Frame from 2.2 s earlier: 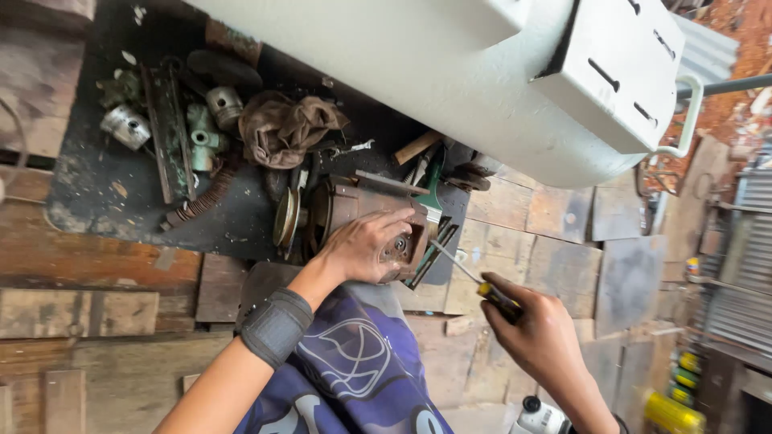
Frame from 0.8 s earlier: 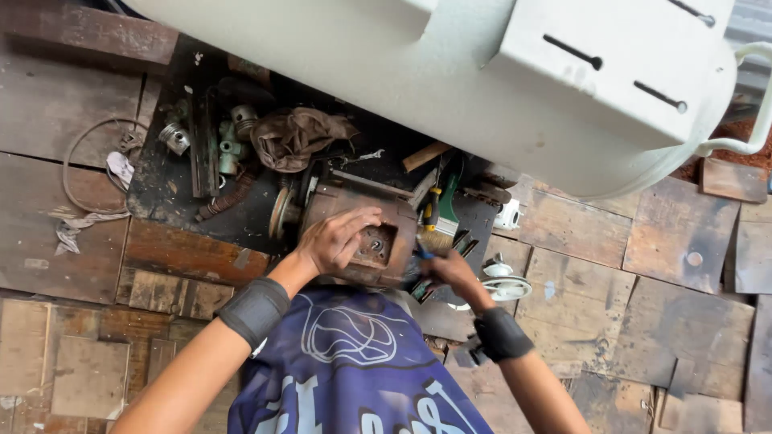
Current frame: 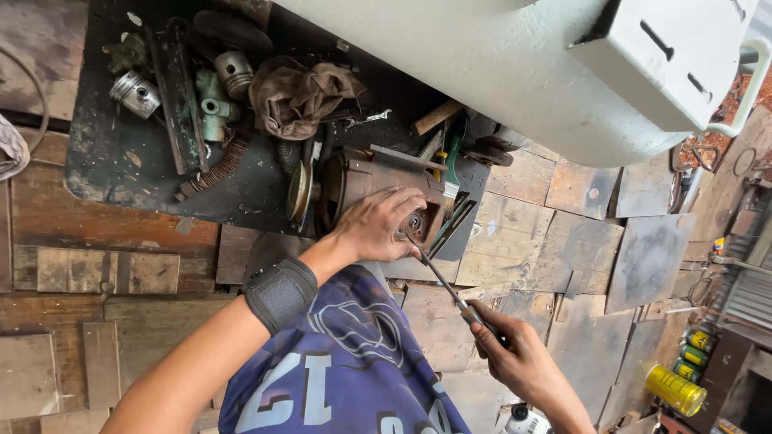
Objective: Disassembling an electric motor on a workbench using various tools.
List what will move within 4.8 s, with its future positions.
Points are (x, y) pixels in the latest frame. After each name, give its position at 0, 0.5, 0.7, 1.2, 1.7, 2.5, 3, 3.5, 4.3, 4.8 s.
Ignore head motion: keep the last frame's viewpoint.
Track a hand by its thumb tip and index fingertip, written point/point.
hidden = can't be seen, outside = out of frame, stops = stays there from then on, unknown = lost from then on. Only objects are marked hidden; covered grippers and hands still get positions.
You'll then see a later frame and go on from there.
long blue-handled screwdriver: (466, 311) (469, 307) (471, 302) (471, 297) (471, 295) (472, 268) (474, 263) (458, 262) (459, 288) (451, 286)
green rusty metal channel bracket: (451, 225) (451, 225) (451, 225) (451, 225) (451, 225) (451, 225) (451, 225) (451, 225) (434, 228) (492, 279)
left hand: (416, 251)/(420, 204) (415, 250)/(424, 204) (417, 251)/(424, 203) (416, 252)/(427, 204) (417, 252)/(428, 204) (415, 243)/(408, 232) (404, 244)/(430, 219) (439, 266)/(469, 254) (427, 282)/(469, 277) (423, 285)/(464, 280)
right hand: (470, 324)/(470, 303) (472, 312)/(468, 297) (476, 311)/(469, 293) (475, 304)/(470, 295) (477, 299)/(468, 293) (487, 267)/(468, 266) (487, 257)/(467, 264) (545, 190)/(527, 197) (412, 231)/(413, 242) (480, 297)/(487, 285)

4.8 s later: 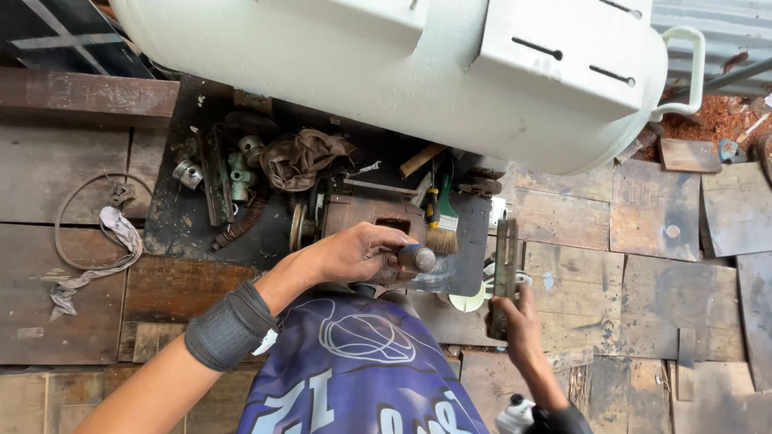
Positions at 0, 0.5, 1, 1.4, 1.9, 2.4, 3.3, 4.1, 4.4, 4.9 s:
long blue-handled screwdriver: (410, 256) (404, 244) hidden hidden hidden hidden hidden (409, 248) (414, 248) (399, 225)
green rusty metal channel bracket: (503, 277) (467, 261) (451, 271) (451, 268) (439, 266) (441, 264) (452, 282) (455, 257) (465, 258) (476, 224)
left hand: (382, 258)/(420, 248) (380, 251)/(414, 248) (392, 264)/(414, 257) (388, 261)/(415, 254) (386, 255)/(410, 253) (385, 257)/(415, 256) (392, 263)/(412, 260) (390, 254)/(416, 251) (391, 254)/(418, 248) (379, 240)/(406, 229)
right hand: (493, 299)/(503, 288) (469, 321)/(496, 261) (462, 324)/(487, 254) (461, 320)/(486, 252) (454, 317)/(477, 249) (456, 316)/(478, 246) (463, 329)/(489, 268) (462, 311)/(485, 244) (469, 313)/(497, 252) (464, 267)/(483, 231)

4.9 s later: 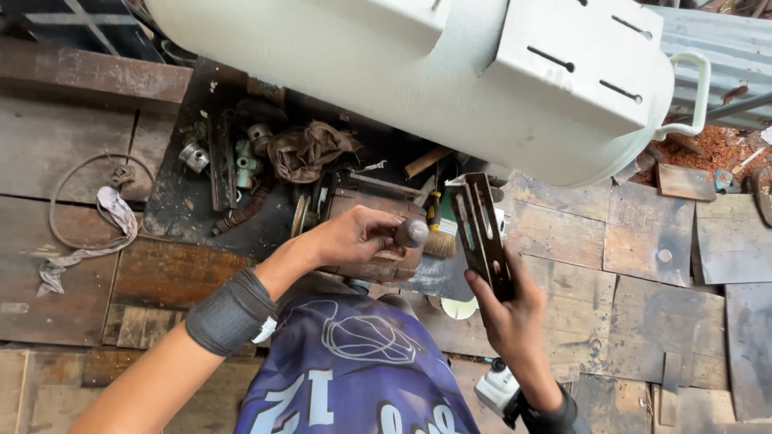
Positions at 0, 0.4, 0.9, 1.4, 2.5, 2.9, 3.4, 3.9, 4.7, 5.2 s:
long blue-handled screwdriver: (405, 234) (405, 242) (422, 254) (455, 239) (446, 252) (441, 259) (432, 256) (441, 255) (470, 304) (460, 289)
green rusty metal channel bracket: (481, 237) (465, 267) (466, 261) stops
left hand: (385, 247)/(412, 239) (389, 250)/(410, 240) (405, 261)/(428, 246) (409, 249)/(413, 184) (417, 248)/(425, 202) (417, 232)/(427, 205) (414, 242)/(424, 206) (412, 251)/(419, 205) (408, 258)/(412, 205) (400, 256)/(400, 204)
right hand: (468, 278)/(487, 245) (452, 274)/(471, 277) (480, 219)/(450, 222) (454, 236)/(452, 248) (450, 240)/(450, 254) (428, 263)/(437, 262) (425, 264)/(429, 258) (425, 265)/(430, 253) (465, 324)/(467, 291) (449, 298)/(462, 287)

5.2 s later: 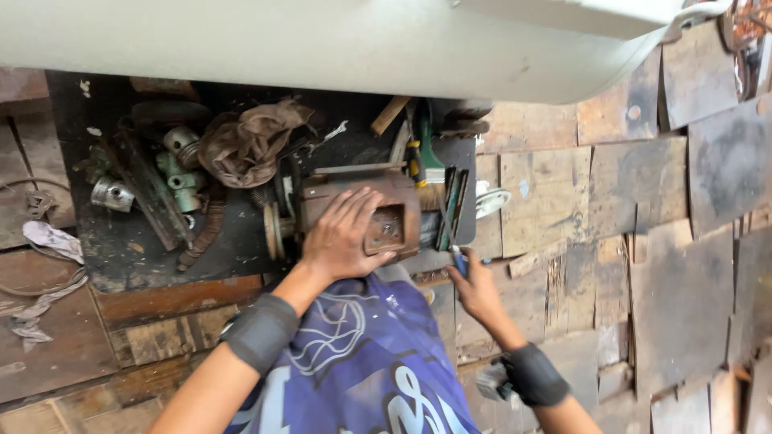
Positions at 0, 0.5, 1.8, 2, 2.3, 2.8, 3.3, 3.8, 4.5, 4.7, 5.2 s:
long blue-handled screwdriver: (456, 253) (408, 207) hidden hidden hidden hidden hidden hidden (430, 240) (462, 236) (477, 260)
left hand: (390, 252)/(377, 192) (369, 250)/(376, 210) (391, 271)/(373, 215) (389, 266)/(369, 212) (378, 260)/(365, 223) (365, 260)/(364, 224) (367, 254)/(364, 223) (371, 246)/(365, 216) (375, 244)/(365, 216) (379, 243)/(365, 213) (369, 225)/(360, 216)
right hand: (447, 266)/(458, 249) (409, 220)/(416, 198) (424, 258)/(422, 254) (425, 255)/(423, 251) (425, 253)/(422, 249) (427, 253)/(426, 248) (427, 244)/(428, 239) (396, 229)/(405, 218) (432, 254)/(433, 260) (461, 257)/(461, 260) (473, 269)/(492, 269)

